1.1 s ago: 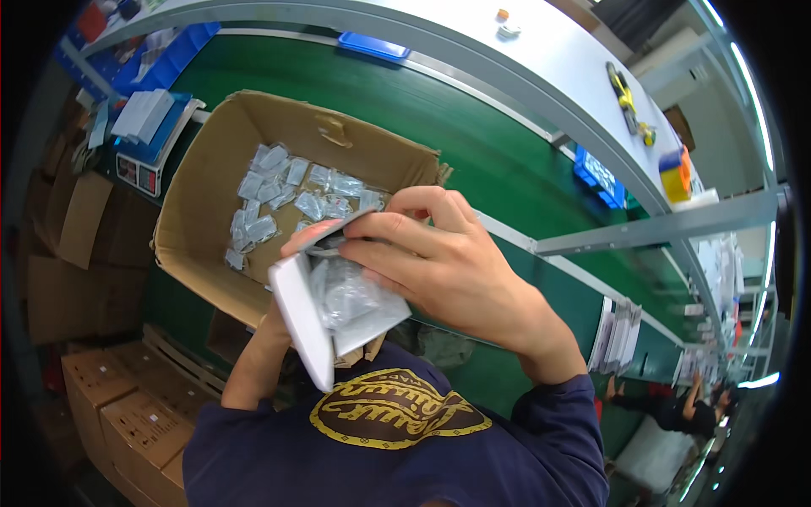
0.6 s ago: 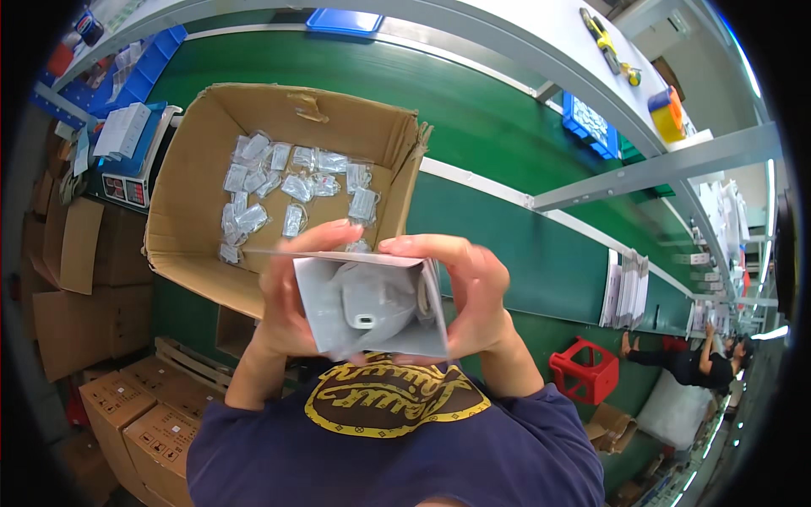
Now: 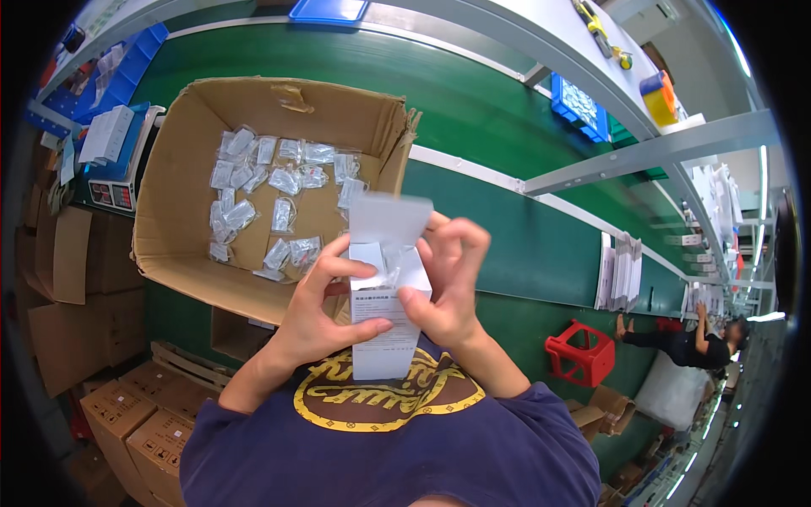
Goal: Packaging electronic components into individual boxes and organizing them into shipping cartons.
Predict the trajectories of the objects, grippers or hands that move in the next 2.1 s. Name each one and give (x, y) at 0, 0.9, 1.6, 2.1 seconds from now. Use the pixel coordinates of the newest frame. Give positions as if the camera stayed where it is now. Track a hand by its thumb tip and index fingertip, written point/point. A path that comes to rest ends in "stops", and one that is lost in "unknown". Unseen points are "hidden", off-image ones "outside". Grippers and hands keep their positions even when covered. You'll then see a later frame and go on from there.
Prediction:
small white product box: (385, 299) (387, 302) (387, 295) (109, 151)
left hand: (382, 332)/(368, 271) (384, 315)/(359, 220) (383, 305)/(382, 241) (87, 139)/(81, 145)
right hand: (400, 295)/(424, 222) (395, 275)/(371, 249) (401, 278)/(380, 248) (345, 251)/(334, 236)

